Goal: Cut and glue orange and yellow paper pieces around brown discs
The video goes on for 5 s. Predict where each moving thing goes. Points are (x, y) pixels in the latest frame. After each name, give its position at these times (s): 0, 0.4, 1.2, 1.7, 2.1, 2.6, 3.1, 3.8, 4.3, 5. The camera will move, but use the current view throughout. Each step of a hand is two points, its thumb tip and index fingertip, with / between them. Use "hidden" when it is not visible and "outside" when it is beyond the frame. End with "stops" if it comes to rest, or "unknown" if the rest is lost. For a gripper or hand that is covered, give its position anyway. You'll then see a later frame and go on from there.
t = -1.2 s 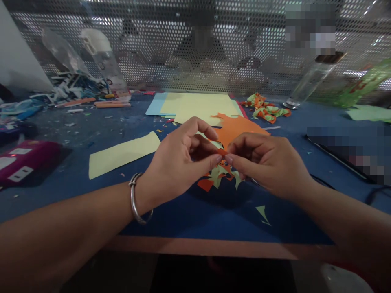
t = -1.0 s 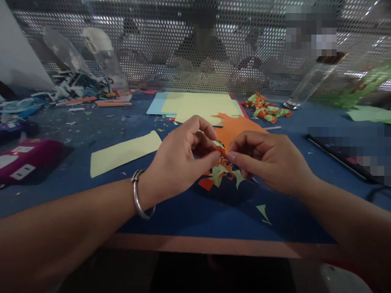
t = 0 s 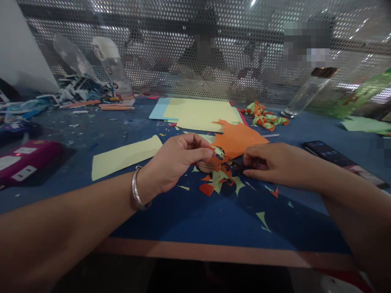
small orange and yellow paper figure: (217, 154) (218, 154) (222, 157) (223, 159) (224, 159) (223, 159) (225, 159) (224, 161) (217, 161) (219, 160)
left hand: (217, 152)/(210, 150) (220, 153)/(215, 150) (219, 152)/(222, 151) (224, 157)/(224, 153) (229, 164)/(225, 165) (231, 167)/(223, 168) (234, 156)/(225, 165) (229, 161)/(221, 161) (211, 164)/(214, 165) (212, 160)/(216, 161)
right hand: (246, 171)/(251, 169) (249, 169)/(257, 171) (238, 160)/(239, 160) (227, 160)/(229, 165) (225, 164)/(231, 168) (225, 169)/(229, 173) (224, 169)/(234, 174) (225, 165)/(232, 172) (228, 170)/(223, 170) (228, 161)/(222, 158)

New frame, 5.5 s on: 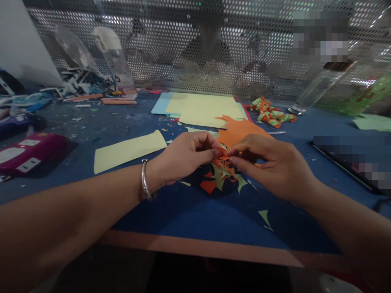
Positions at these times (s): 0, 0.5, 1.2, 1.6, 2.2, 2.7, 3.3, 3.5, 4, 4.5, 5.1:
left hand: (224, 154)/(219, 155) (226, 150)/(224, 150) (206, 175)/(214, 176) (211, 167)/(215, 168) (213, 168)/(221, 168) (229, 170)/(223, 153) (221, 171)/(222, 147) (223, 171)/(223, 145) (225, 170)/(222, 146) (227, 167)/(218, 146) (232, 160)/(214, 144)
right hand: (231, 159)/(227, 158) (230, 155)/(234, 161) (234, 163)/(235, 169) (234, 164)/(236, 171) (236, 165)/(236, 170) (234, 168)/(225, 170) (229, 165)/(224, 159) (228, 164)/(228, 163) (227, 165)/(229, 169) (229, 162)/(232, 168) (232, 159)/(234, 164)

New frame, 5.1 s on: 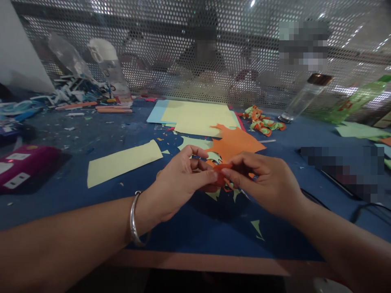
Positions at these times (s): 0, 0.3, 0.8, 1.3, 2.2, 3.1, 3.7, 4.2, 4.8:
small orange and yellow paper figure: (218, 168) (216, 165) (214, 164) (220, 165) (215, 162) (215, 161) (211, 159) (211, 157) (207, 153)
blue hot glue gun: hidden hidden hidden hidden (260, 158) (256, 151) (280, 121) (309, 95) (265, 124)
orange paper sheet with cut edges: (235, 142) (235, 142) (235, 142) (235, 142) (234, 142) (229, 140) (231, 132) (223, 132) (223, 132)
left hand: (225, 174)/(208, 157) (225, 171)/(206, 158) (218, 171)/(205, 158) (224, 173)/(218, 161) (218, 166)/(218, 160) (215, 162)/(214, 153) (208, 155)/(208, 148) (207, 156)/(208, 149) (203, 150)/(205, 143)
right hand: (225, 172)/(227, 176) (223, 171)/(222, 173) (222, 174)/(219, 172) (228, 166)/(228, 175) (258, 146)/(254, 144) (252, 158)/(255, 153) (278, 135)/(286, 123) (287, 113)/(301, 120) (262, 141)/(270, 142)

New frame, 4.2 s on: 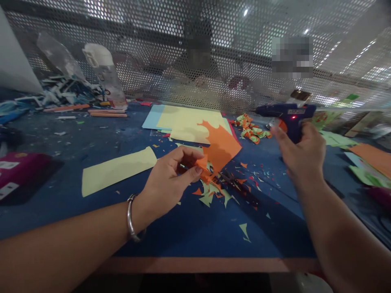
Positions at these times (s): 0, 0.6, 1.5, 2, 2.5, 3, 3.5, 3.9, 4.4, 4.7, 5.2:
small orange and yellow paper figure: (205, 167) (202, 163) (202, 162) (202, 161) (202, 160) (207, 167) (205, 168) (208, 172) stops
blue hot glue gun: (290, 114) (253, 139) (247, 142) (247, 142) (248, 140) (243, 145) (235, 153) stops
left hand: (202, 167)/(202, 159) (199, 161)/(200, 154) (199, 161)/(199, 153) (198, 158)/(197, 152) (198, 157)/(193, 143) (206, 170)/(199, 162) (204, 171)/(199, 162) (212, 179)/(206, 171) (215, 182)/(211, 175) (214, 176)/(212, 169) (212, 175)/(208, 170)
right hand: (272, 128)/(283, 134) (250, 153)/(257, 154) (247, 158)/(250, 154) (246, 157)/(252, 152) (245, 156)/(250, 150) (244, 154)/(249, 155) (241, 157)/(248, 161) (216, 180)/(214, 169) (218, 179)/(217, 182) stops

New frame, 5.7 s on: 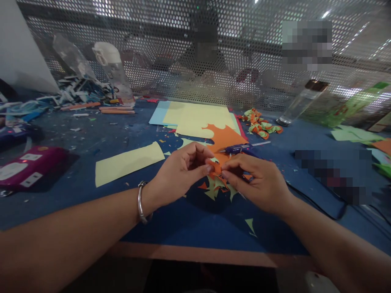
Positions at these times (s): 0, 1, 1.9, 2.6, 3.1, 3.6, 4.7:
left hand: (215, 167)/(211, 159) (217, 165)/(216, 160) (220, 167)/(213, 167) (220, 172)/(213, 152) (221, 172)/(213, 150) (219, 174)/(215, 151) (218, 170)/(215, 161)
right hand: (224, 173)/(222, 175) (222, 176)/(218, 175) (219, 178)/(218, 176) (219, 179)/(218, 174) (221, 177)/(219, 173) (222, 175)/(219, 172) (225, 174)/(226, 180)

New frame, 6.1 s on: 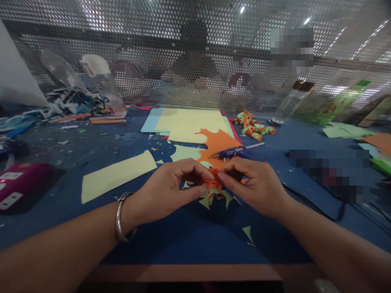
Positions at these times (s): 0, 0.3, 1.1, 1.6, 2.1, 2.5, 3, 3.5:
small orange and yellow paper figure: (213, 178) (211, 179) (204, 173) stops
blue hot glue gun: (233, 151) (233, 151) (236, 152) (235, 144) (233, 146) (232, 148) stops
left hand: (209, 189)/(213, 181) (203, 185)/(206, 183) (200, 169)/(198, 179) (193, 166)/(194, 176) stops
right hand: (219, 174)/(222, 182) (221, 174)/(222, 180) (239, 160)/(248, 159) (244, 157)/(249, 147) (244, 159)/(248, 148) (243, 161)/(245, 149) stops

